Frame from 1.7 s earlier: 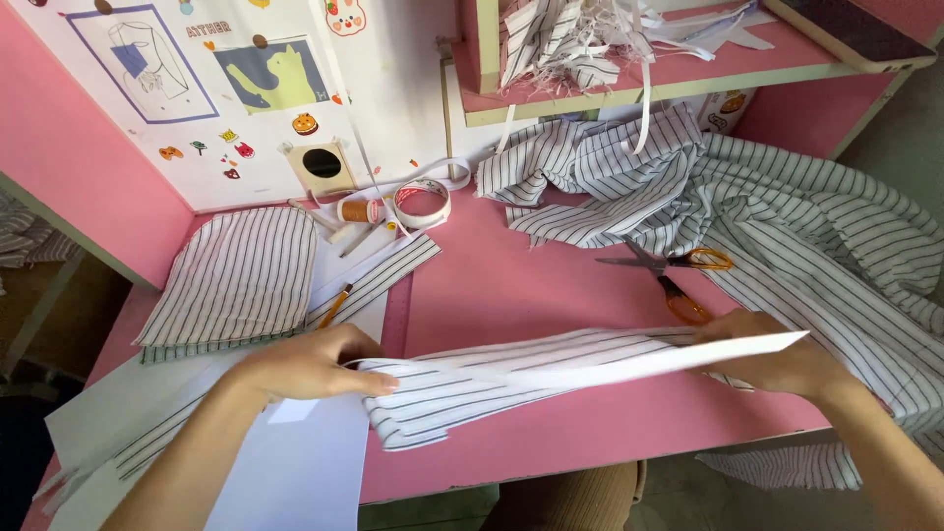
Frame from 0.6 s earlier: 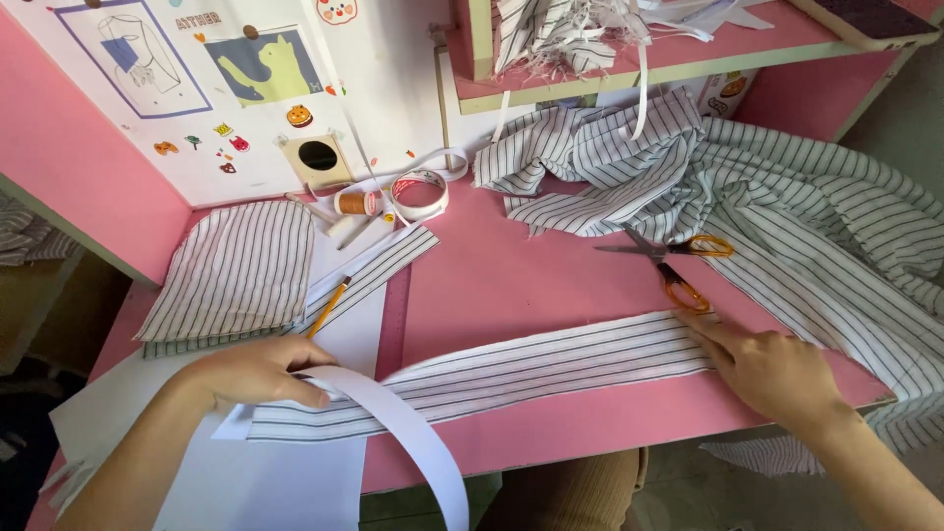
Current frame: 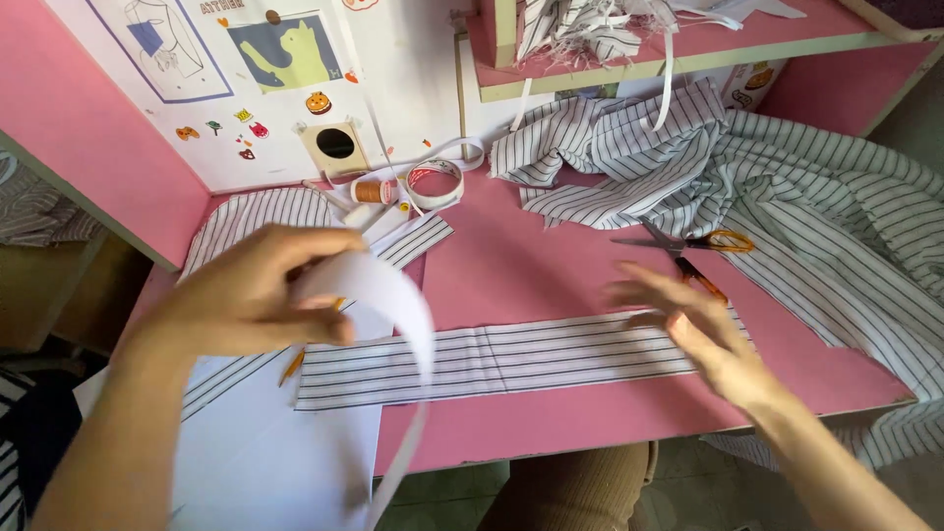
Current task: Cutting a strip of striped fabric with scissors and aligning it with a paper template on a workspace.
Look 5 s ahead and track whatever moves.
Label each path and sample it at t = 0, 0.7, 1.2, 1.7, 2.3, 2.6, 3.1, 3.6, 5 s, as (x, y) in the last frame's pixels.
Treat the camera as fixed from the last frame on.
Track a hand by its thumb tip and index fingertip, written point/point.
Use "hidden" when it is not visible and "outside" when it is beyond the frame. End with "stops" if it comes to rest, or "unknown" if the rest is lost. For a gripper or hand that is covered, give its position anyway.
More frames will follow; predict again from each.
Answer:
striped fabric strip: (519, 357) (519, 357) (519, 357) (519, 357) (519, 357) (519, 357) (516, 335) (516, 286) (503, 283)
white paper template strip: (413, 317) (533, 347) (524, 360) (528, 361) (526, 365) (523, 365) (523, 368) (521, 315) (496, 335)
thin white tape strip: (363, 89) (363, 89) (363, 89) (363, 89) (363, 89) (363, 89) (363, 89) (363, 89) outside
left hand: (355, 340)/(359, 308) (391, 361)/(364, 370) (393, 389)/(373, 387) (394, 392)/(373, 387) (393, 397)/(372, 385) (391, 399)/(353, 372) (400, 397)/(392, 369) (418, 348)/(404, 306) outside
right hand: (664, 331)/(619, 268) (685, 339)/(680, 349) (688, 342)/(686, 338) (689, 352)/(698, 352) (690, 354)/(696, 351) (693, 357)/(697, 340) (699, 362)/(677, 351) (649, 318)/(633, 283) (683, 321)/(679, 301)

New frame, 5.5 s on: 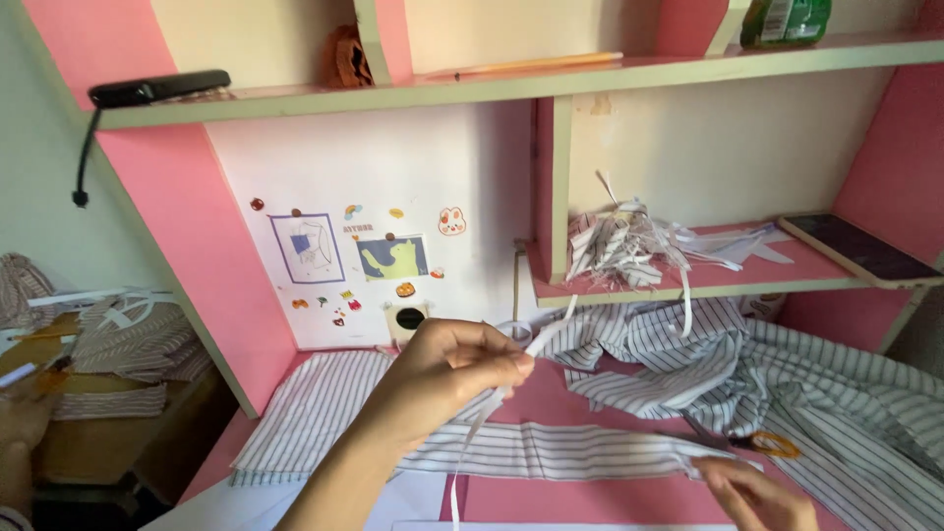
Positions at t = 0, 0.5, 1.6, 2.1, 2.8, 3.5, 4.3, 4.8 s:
thin white tape strip: (490, 401) (538, 521) (624, 472) (705, 530) outside outside outside outside
left hand: (526, 367)/(528, 369) (590, 524)/(577, 527) outside/(612, 482) outside outside outside outside outside
right hand: (735, 506)/(697, 460) (710, 508)/(691, 483) (835, 496)/(850, 480) (887, 481)/(904, 441) (899, 483)/(915, 437) outside outside outside

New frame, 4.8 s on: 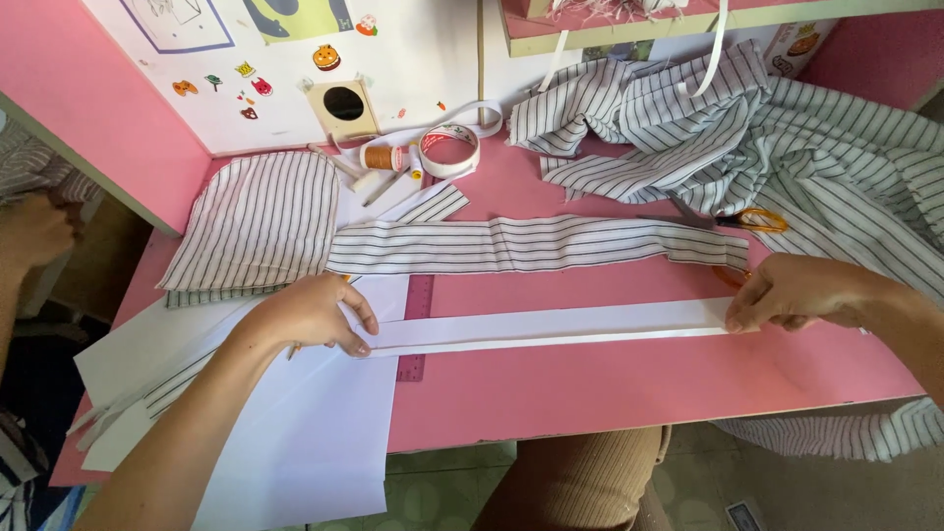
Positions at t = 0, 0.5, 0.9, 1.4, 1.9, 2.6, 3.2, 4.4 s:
right hand: (729, 330)/(730, 336) (730, 329)/(733, 335) (724, 330)/(739, 336) (724, 330)/(740, 335) (723, 326)/(736, 330) (720, 330)/(743, 310) (732, 331)/(742, 314) (636, 397)/(662, 314)

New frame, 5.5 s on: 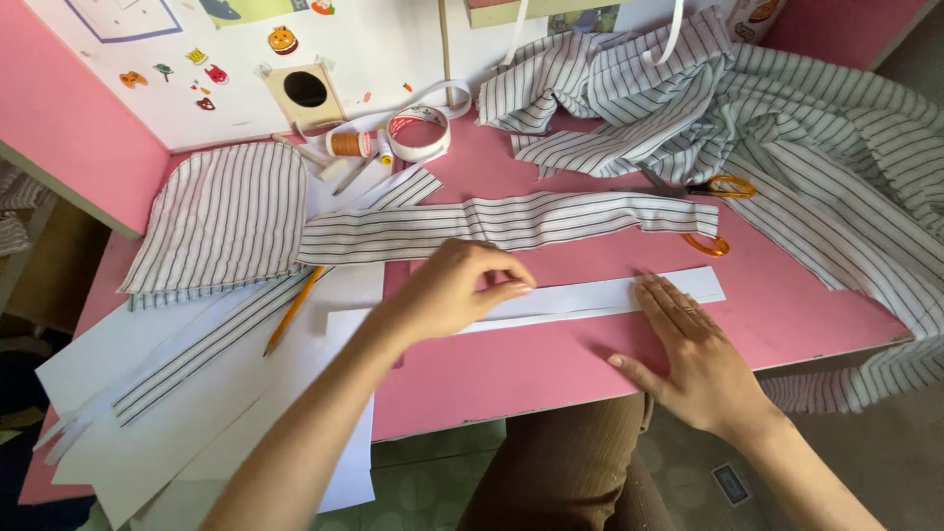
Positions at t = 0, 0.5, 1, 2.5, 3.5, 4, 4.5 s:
thin white tape strip: (531, 317) (562, 311) (542, 317) (531, 323) (526, 325) (489, 333) (487, 331)
left hand: (528, 290)/(529, 293) (652, 299)/(634, 294) (598, 318)/(597, 311) (541, 321)/(539, 310) (497, 340)/(485, 323) (477, 326)/(453, 339) (463, 332)/(424, 325)
right hand: (615, 365)/(639, 280) (610, 368)/(687, 264) (617, 364)/(635, 286) (560, 358)/(550, 305) (558, 361)/(544, 313) (491, 385)/(499, 315) (479, 383)/(493, 309)

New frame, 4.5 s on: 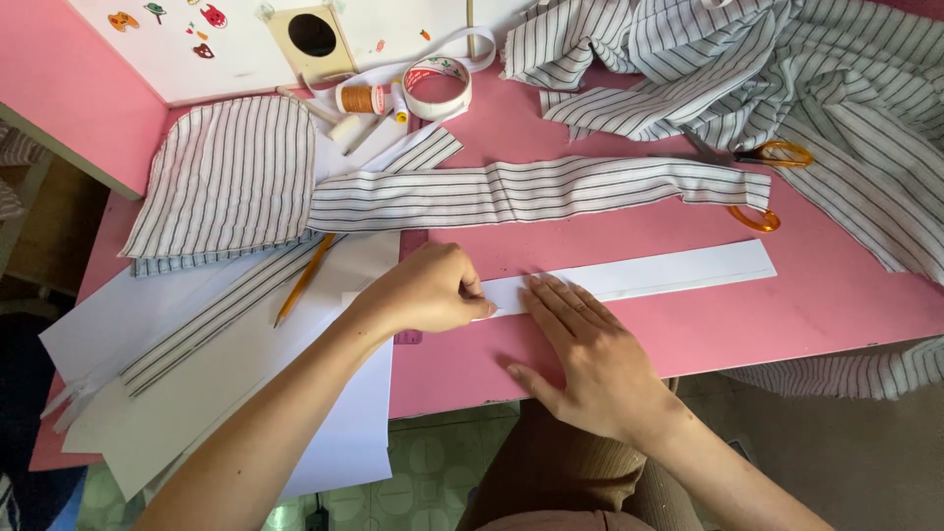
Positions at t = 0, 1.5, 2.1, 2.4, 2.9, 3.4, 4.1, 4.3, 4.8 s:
white paper template strip: (572, 283) (572, 283) (572, 283) (547, 298) (554, 310) (563, 312) (568, 316) (568, 319) (603, 331)
thin white tape strip: (513, 310) (512, 310) (554, 316) (543, 315) (443, 354) (450, 360) (435, 390) (426, 407) (429, 369)
left hand: (485, 309)/(445, 301) (461, 351)/(470, 312) (389, 367)/(419, 273) (345, 350)/(397, 301) (362, 356)/(392, 332) (364, 359)/(395, 334) (363, 361)/(397, 337) (365, 360)/(398, 337) (366, 323)/(403, 299)
right hand: (505, 367)/(522, 287) (503, 365)/(524, 289) (429, 349)/(431, 331) (432, 350)/(425, 337) (428, 370)/(424, 373) (426, 390)/(422, 386) (434, 398)/(425, 398) (438, 404)/(426, 405) (461, 349)/(449, 364)

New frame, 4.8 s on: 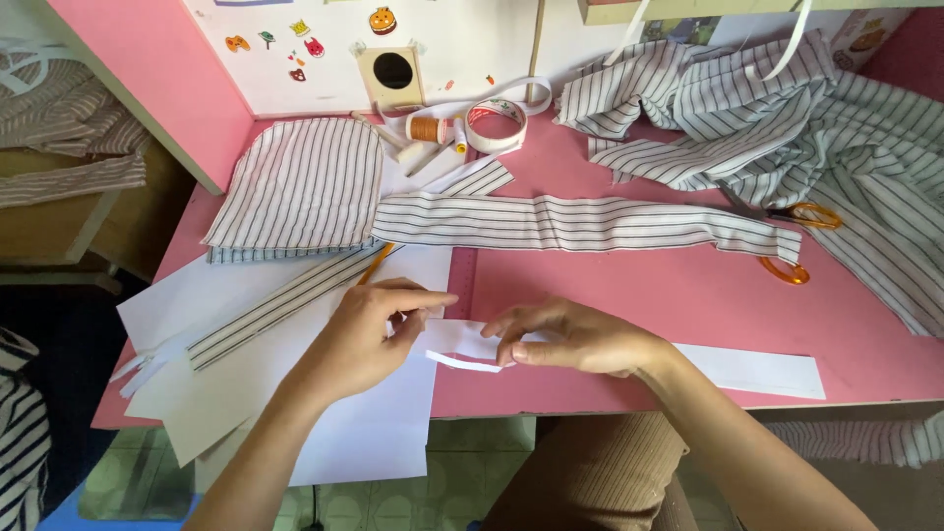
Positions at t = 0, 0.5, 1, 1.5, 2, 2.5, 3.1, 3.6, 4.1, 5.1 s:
thin white tape strip: (479, 366) (547, 337) (546, 322) (554, 321) (504, 350) (498, 360) (499, 359) (495, 360) (478, 356) (454, 357)
left hand: (423, 320)/(460, 302) (510, 353)/(511, 341) (540, 376)/(541, 349) (539, 356)/(541, 353) (524, 359)/(518, 359) (515, 361)/(514, 355) (498, 355)/(495, 350) (494, 354)/(488, 346) (453, 351)/(460, 337) (450, 355)/(449, 344)
right hand: (512, 350)/(497, 365) (555, 355)/(558, 351) (562, 329)/(544, 326) (580, 344)/(572, 307) (555, 366)/(551, 357) (542, 378)/(526, 366) (553, 377)/(520, 372) (557, 378)/(514, 372) (556, 379)/(505, 368) (499, 372)/(469, 369)

